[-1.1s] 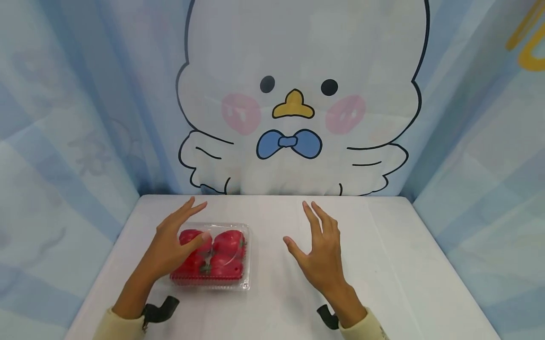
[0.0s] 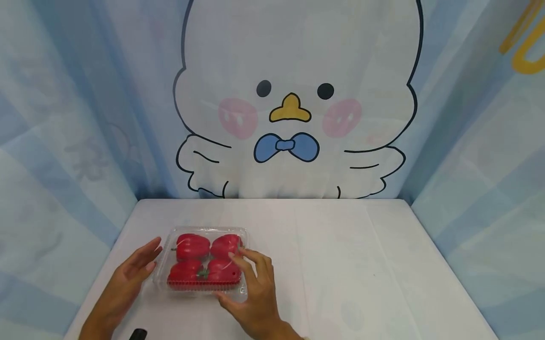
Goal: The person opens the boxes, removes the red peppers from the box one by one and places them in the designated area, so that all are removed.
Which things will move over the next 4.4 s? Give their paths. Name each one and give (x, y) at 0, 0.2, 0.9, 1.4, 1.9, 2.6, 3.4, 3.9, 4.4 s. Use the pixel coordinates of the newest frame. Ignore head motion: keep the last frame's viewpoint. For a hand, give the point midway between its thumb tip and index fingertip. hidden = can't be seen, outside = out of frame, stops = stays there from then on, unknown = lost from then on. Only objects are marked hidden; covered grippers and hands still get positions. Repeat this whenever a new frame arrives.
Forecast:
clear plastic clamshell box lid: (204, 259) (204, 259) (203, 259) (203, 258) (204, 258) (202, 255) (200, 250) (201, 241) (202, 238)
left hand: (162, 247) (159, 248) (162, 256) (164, 258) (165, 258) (162, 256) (168, 259) (174, 263) (175, 261)
right hand: (225, 270) (212, 276) (191, 286) (194, 289) (200, 289) (199, 285) (199, 275) (204, 262) (206, 259)

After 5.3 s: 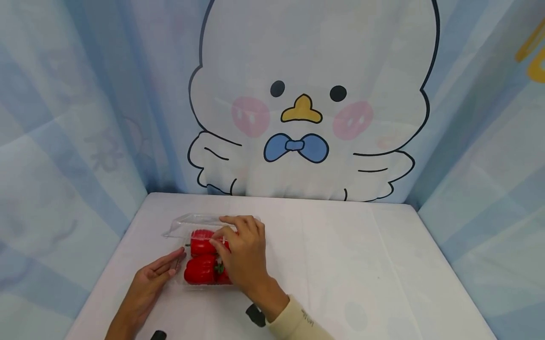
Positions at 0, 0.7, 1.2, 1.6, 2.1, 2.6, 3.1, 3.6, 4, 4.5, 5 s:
clear plastic clamshell box lid: (211, 227) (217, 214) (218, 207) (218, 202) (219, 200) (222, 198) (224, 198) (226, 204) (227, 209) stops
right hand: (215, 236) (239, 215) (254, 208) (257, 205) (259, 206) (260, 206) (262, 207) (263, 209) (264, 212) (265, 212) (258, 220)

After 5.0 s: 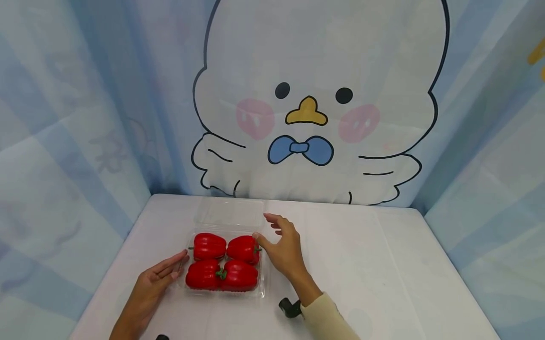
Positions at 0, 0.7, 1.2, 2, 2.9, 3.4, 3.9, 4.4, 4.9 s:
red bell pepper: (240, 275) (240, 275) (240, 275) (238, 272) (239, 272) (242, 268) (249, 263) (259, 251) (271, 245)
right hand: (261, 223) (244, 251) (237, 264) (233, 271) (235, 269) (238, 263) (245, 257) (256, 246) (267, 240)

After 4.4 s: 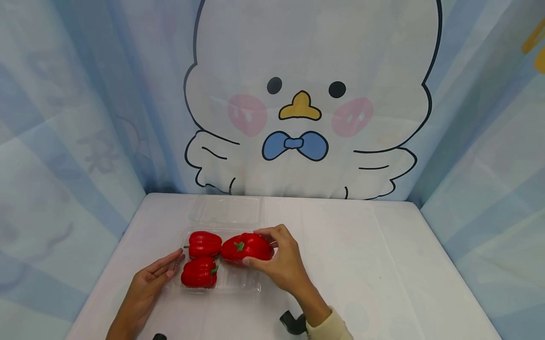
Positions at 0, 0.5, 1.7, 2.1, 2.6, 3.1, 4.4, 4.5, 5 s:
red bell pepper: (254, 248) (265, 242) (274, 246) (275, 247) (280, 247) (289, 245) (293, 248) stops
right hand: (250, 244) (261, 237) (270, 241) (274, 240) (280, 240) (289, 239) (284, 230) (279, 229) (248, 233)

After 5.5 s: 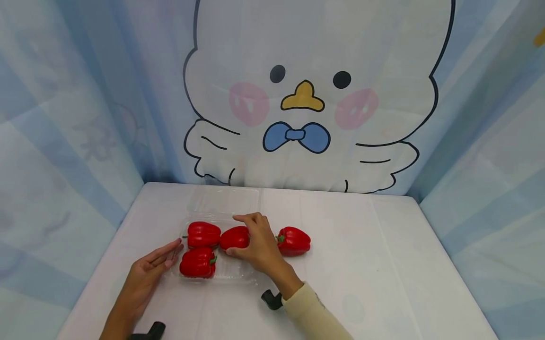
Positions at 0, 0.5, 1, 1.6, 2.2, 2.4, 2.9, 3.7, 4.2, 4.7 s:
red bell pepper: (236, 239) (235, 239) (235, 237) (248, 232) (277, 225) (286, 223) (307, 222) (331, 230) (336, 235) (338, 237)
right hand: (233, 232) (234, 238) (236, 238) (247, 231) (276, 223) (285, 222) (307, 221) (330, 227) (336, 232) (338, 234)

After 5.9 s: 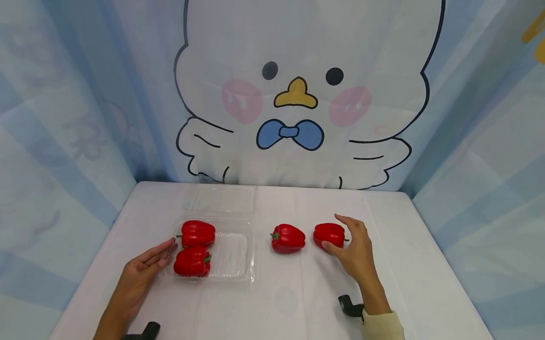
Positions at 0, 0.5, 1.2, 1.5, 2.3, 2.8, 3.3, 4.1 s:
right hand: (332, 228) (318, 223) (280, 227) (263, 230) (224, 241) (211, 248) (200, 253) (188, 257)

